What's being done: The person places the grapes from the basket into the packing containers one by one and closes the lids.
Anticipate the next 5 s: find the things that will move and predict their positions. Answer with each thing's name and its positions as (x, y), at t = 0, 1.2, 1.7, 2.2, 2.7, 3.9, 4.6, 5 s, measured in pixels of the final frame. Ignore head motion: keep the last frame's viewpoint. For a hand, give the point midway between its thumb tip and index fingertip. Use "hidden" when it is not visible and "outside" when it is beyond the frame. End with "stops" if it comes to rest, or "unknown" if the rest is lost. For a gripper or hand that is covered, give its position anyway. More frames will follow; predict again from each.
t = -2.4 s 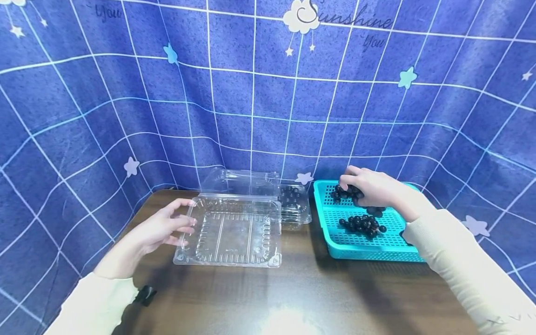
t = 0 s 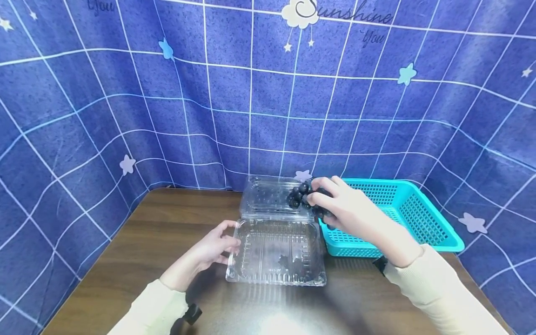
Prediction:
larger bunch of dark grapes: (311, 200) (285, 242) (278, 255) (274, 266) (269, 270) (267, 274) stops
left hand: (234, 235) (238, 245) stops
right hand: (312, 206) (283, 249) (276, 264) (266, 270) (259, 276) (261, 280) (274, 276) (279, 266)

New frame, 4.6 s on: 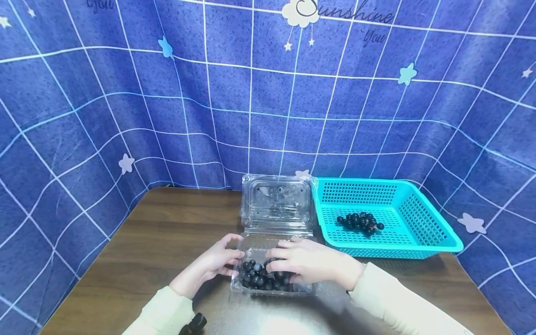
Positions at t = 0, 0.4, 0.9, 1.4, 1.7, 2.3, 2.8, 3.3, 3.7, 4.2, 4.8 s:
right hand: (273, 275) (279, 266) (289, 252) (301, 230) (309, 222) (322, 212) (331, 210) (336, 213) (341, 215) (346, 220) (348, 226)

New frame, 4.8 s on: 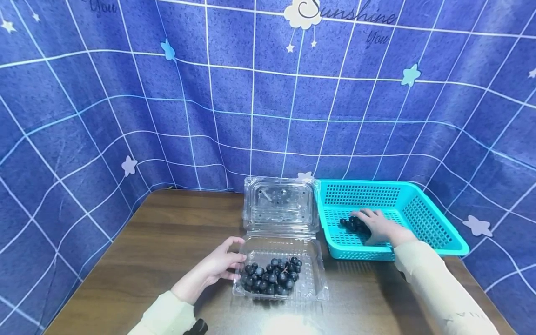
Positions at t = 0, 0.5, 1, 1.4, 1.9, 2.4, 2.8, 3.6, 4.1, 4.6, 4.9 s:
smaller bunch of dark grapes: (361, 225) (361, 226) (360, 227) (360, 229) (358, 233) (359, 233) (360, 230) (355, 218) (350, 209) (343, 201) (338, 201)
right hand: (351, 229) (351, 229) (354, 227) (354, 230) (355, 234) (355, 233) (356, 231) (351, 219) (347, 210) (340, 202) (337, 201)

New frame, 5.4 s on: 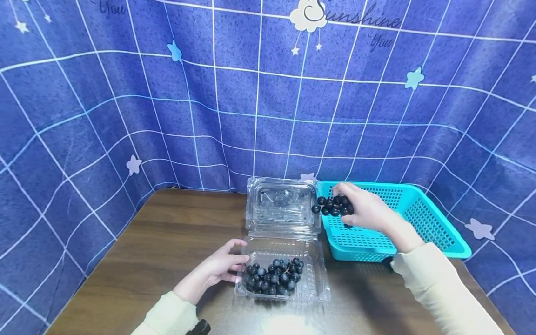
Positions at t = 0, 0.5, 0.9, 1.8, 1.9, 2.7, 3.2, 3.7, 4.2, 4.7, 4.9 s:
smaller bunch of dark grapes: (335, 207) (325, 216) (315, 225) (300, 242) (299, 244) (291, 253) stops
right hand: (333, 206) (323, 214) (312, 226) (297, 242) (296, 244) (287, 252) (285, 255) (285, 252) (285, 248) (291, 241) (294, 238)

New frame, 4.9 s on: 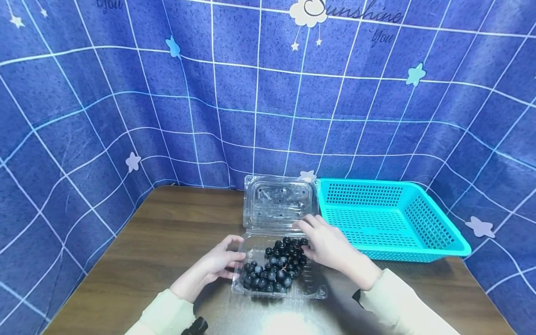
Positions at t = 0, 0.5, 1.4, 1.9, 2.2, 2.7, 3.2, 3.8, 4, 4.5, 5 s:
left hand: (239, 248) (238, 248) (238, 248) (238, 248) (238, 248) (238, 247) (238, 247) (238, 247) (238, 248) (237, 247) (234, 231)
right hand: (293, 236) (299, 231) (319, 234) (322, 246) (324, 253) (325, 263) (322, 268) (316, 278) stops

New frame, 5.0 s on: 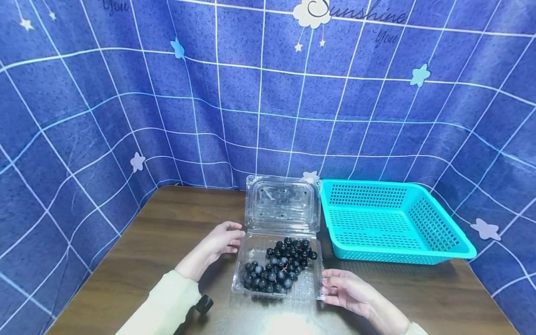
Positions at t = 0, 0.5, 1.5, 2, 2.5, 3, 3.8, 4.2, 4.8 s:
left hand: (237, 231) (238, 215) (242, 188) (244, 180) (245, 183) (244, 183) (244, 189) (241, 195) (239, 205)

